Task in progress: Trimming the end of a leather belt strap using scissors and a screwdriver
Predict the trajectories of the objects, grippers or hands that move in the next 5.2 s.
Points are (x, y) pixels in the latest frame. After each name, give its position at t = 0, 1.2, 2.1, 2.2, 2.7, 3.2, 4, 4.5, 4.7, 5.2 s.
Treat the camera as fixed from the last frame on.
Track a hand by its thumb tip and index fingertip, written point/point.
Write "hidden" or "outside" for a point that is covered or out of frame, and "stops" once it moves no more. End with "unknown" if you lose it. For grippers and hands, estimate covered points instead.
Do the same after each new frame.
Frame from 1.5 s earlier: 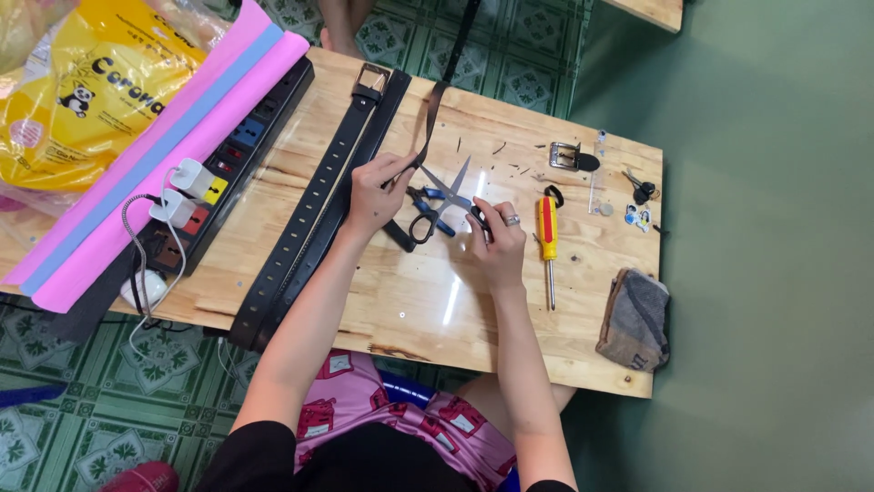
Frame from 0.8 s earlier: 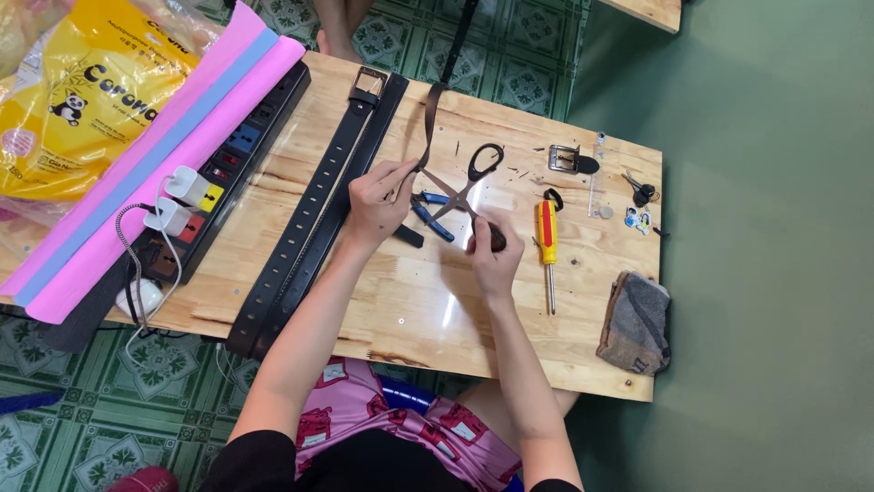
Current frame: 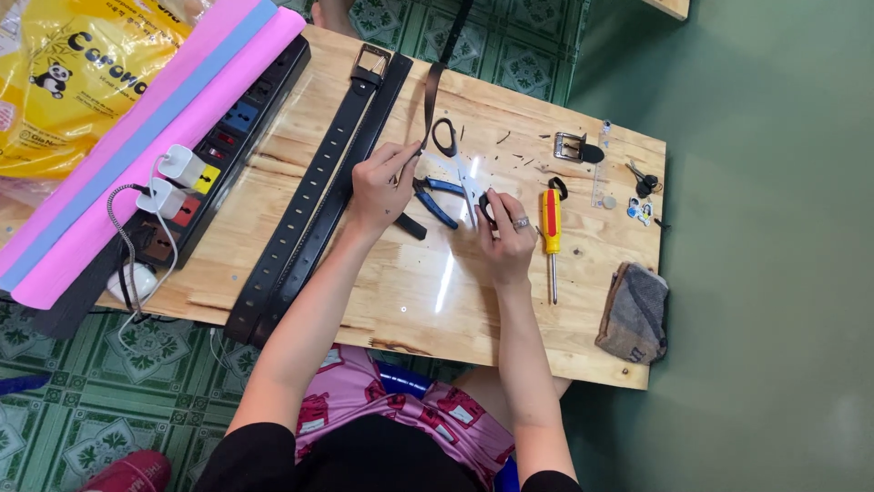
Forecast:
black-handled scissors: (463, 182) (466, 194) (463, 179) (469, 190) (473, 192) (455, 187) (435, 186) (493, 164) (516, 168) (507, 169)
narrow black leather strap without buckle: (419, 148) (428, 151) (423, 145) (426, 144) (435, 151) (426, 142) (411, 137) (403, 135) (410, 135) (411, 141)
left hand: (417, 153)/(424, 145) (419, 155)/(427, 148) (415, 151)/(423, 148) (417, 153)/(424, 149) (429, 157)/(434, 157) (416, 144)/(421, 143) (401, 141)/(402, 133) (403, 138)/(403, 124) (409, 140)/(409, 127) (410, 145)/(411, 137)
right hand: (478, 206)/(490, 192) (482, 206)/(492, 192) (485, 209)/(495, 192) (488, 208)/(490, 199) (516, 220)/(512, 200) (499, 202)/(490, 191) (474, 210)/(456, 208) (520, 205)/(504, 198) (534, 202)/(520, 191) (503, 192)/(514, 184)

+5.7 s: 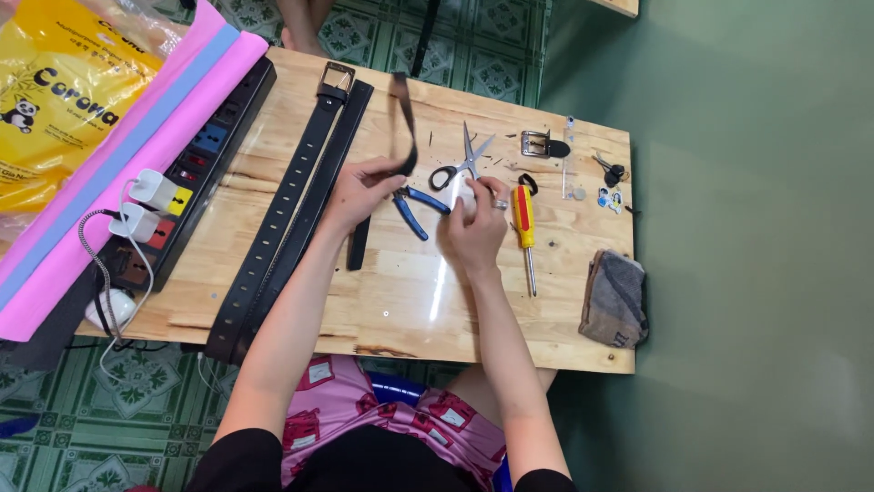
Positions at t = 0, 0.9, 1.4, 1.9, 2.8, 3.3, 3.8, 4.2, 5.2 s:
narrow black leather strap without buckle: (404, 169) (430, 196) (431, 196) (426, 208) (428, 215) (424, 208) (421, 202) (427, 197) (452, 208)
left hand: (408, 180)/(406, 159) (424, 211)/(431, 195) (423, 204)/(426, 196) (424, 215)/(425, 204) (425, 224)/(427, 221) (419, 217)/(421, 208) (419, 209)/(420, 196) (427, 208)/(427, 197) (451, 227)/(450, 198)
right hand: (459, 199)/(467, 182) (431, 205)/(432, 195) (433, 205)/(434, 200) (425, 216)/(429, 210) (430, 229)/(432, 228) (440, 213)/(431, 211) (447, 198)/(438, 191) (432, 207)/(430, 199) (458, 207)/(462, 203)

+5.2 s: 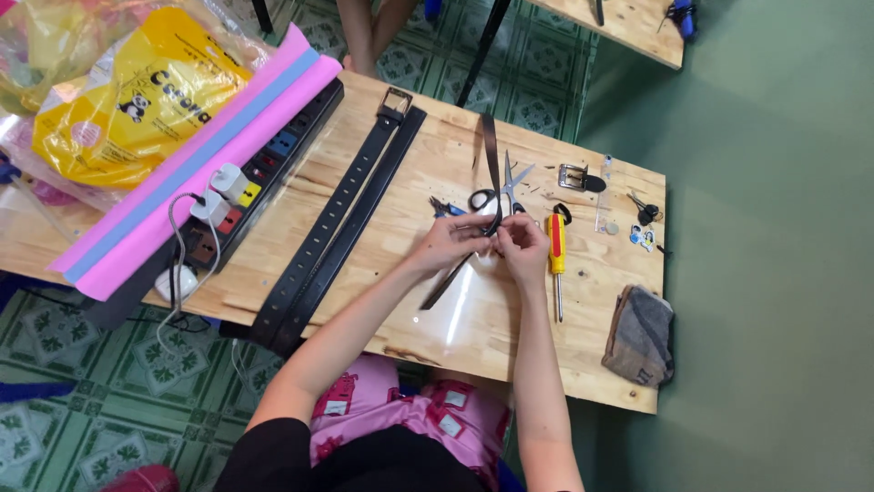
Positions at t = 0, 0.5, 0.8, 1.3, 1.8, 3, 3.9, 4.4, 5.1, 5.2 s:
narrow black leather strap without buckle: (493, 227) (484, 227) (443, 216) (435, 230) (426, 238) (419, 237) (409, 200) (426, 181) (430, 172) (430, 174)
left hand: (490, 245)/(492, 218) (481, 242)/(487, 217) (414, 296)/(421, 273) (368, 369)/(370, 350) (495, 233)/(511, 238) (386, 319)/(373, 279) (416, 198)/(417, 177) (431, 167)/(440, 146) (442, 155)/(440, 127) (444, 157)/(441, 130)
right hand: (498, 227)/(502, 223) (518, 225)/(516, 227) (494, 248)/(493, 266) (487, 265)/(491, 281) (491, 255)/(512, 213) outside (504, 190)/(523, 212) (503, 188)/(507, 203) (499, 198)/(500, 184) (499, 196)/(498, 186)

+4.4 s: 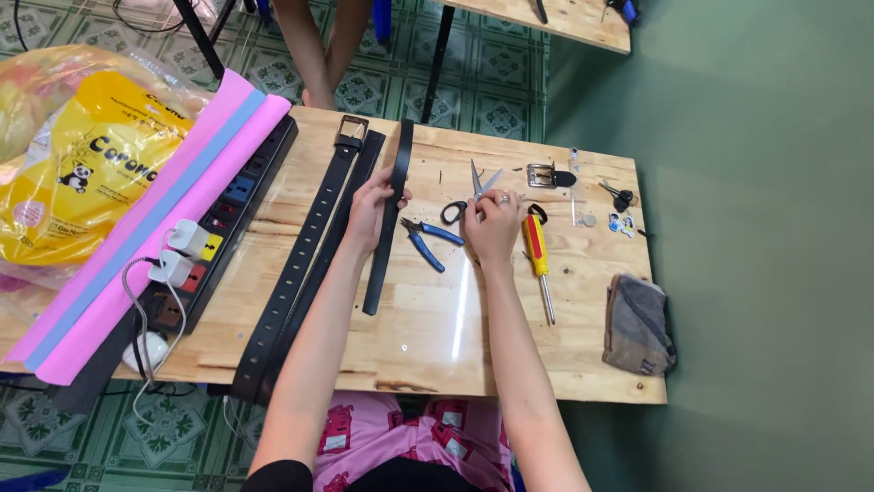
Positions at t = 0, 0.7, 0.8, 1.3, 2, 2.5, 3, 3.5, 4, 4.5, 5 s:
black-handled scissors: (478, 197) (476, 189) (477, 188) (476, 189) (473, 174) (461, 178) (452, 181) (444, 188) (441, 190) stops
narrow black leather strap without buckle: (392, 205) (395, 195) (396, 197) (396, 194) (399, 195) (399, 192) (400, 194) (406, 184) (406, 171) stops
left hand: (394, 190)/(400, 168) (404, 176)/(399, 148) (407, 178)/(400, 151) (406, 172)/(401, 150) (406, 179)/(403, 152) (405, 178)/(403, 150) (411, 185)/(406, 157) (416, 182)/(411, 154) (411, 178)/(408, 151) (405, 170)/(411, 148) (408, 167)/(411, 152)
right hand: (470, 200)/(476, 215) (468, 211)/(466, 197) (468, 209)/(464, 199) (472, 202)/(471, 199) (482, 189)/(473, 173) (462, 190)/(461, 173) (446, 196)/(451, 178) (449, 196)/(443, 186) (447, 198)/(441, 190) (443, 201)/(435, 192) (442, 203)/(435, 193)

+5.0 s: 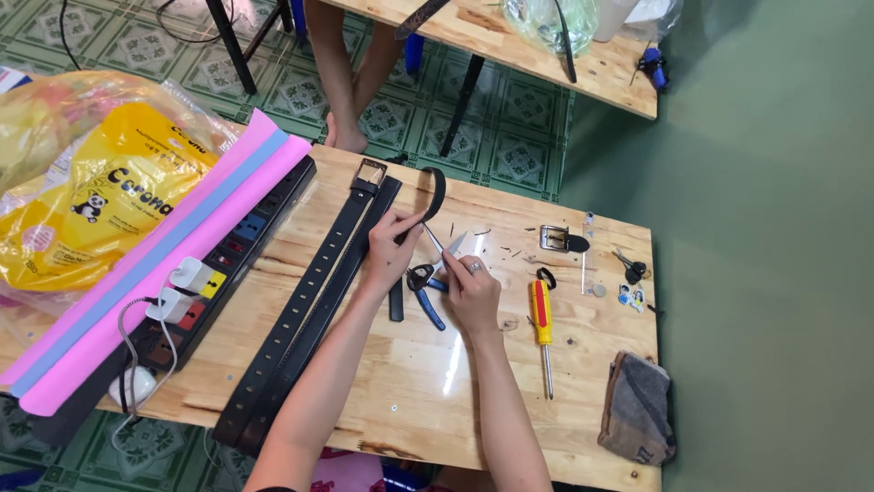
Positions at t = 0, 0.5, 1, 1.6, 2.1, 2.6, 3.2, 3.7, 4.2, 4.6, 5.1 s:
black-handled scissors: (444, 253) (443, 254) (444, 256) (443, 258) (440, 259) (437, 259) (450, 259) (451, 260) (461, 255) (444, 261) (455, 254)
narrow black leather strap without buckle: (417, 224) (415, 223) (415, 222) (414, 225) (410, 224) (409, 225) (401, 221) (398, 223) (399, 227) (399, 227) (408, 225)
left hand: (420, 224)/(424, 211) (418, 224)/(422, 207) (417, 223)/(422, 208) (415, 224)/(421, 211) (413, 224)/(419, 211) (412, 224)/(419, 211) (401, 219)/(408, 202) (399, 222)/(401, 203) (400, 227)/(400, 207) (400, 227)/(400, 207) (408, 227)/(409, 206)

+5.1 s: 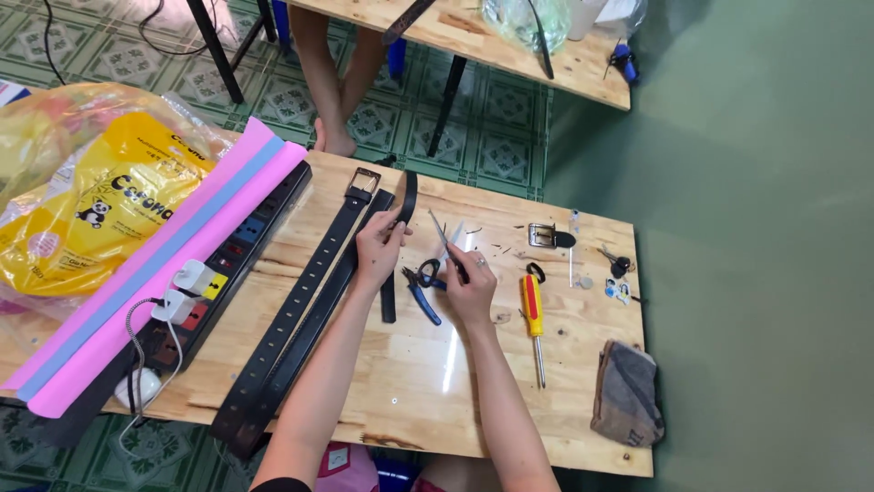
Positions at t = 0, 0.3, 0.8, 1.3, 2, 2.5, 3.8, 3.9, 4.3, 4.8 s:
black-handled scissors: (448, 247) (451, 246) (469, 243) (473, 242) (466, 242) (459, 247) stops
left hand: (402, 225)/(402, 204) (402, 226)/(402, 206) (405, 227)/(406, 208) (400, 228)/(392, 215) (406, 223)/(412, 219) (408, 229)/(410, 224) (416, 229)/(410, 227) (416, 230)/(411, 228) (414, 231)/(412, 227) (434, 246)/(413, 228)
right hand: (449, 258)/(448, 244) (452, 257)/(453, 244) (470, 254)/(472, 241) (473, 255)/(474, 237) (464, 255)/(464, 239) (460, 258)/(458, 244) stops

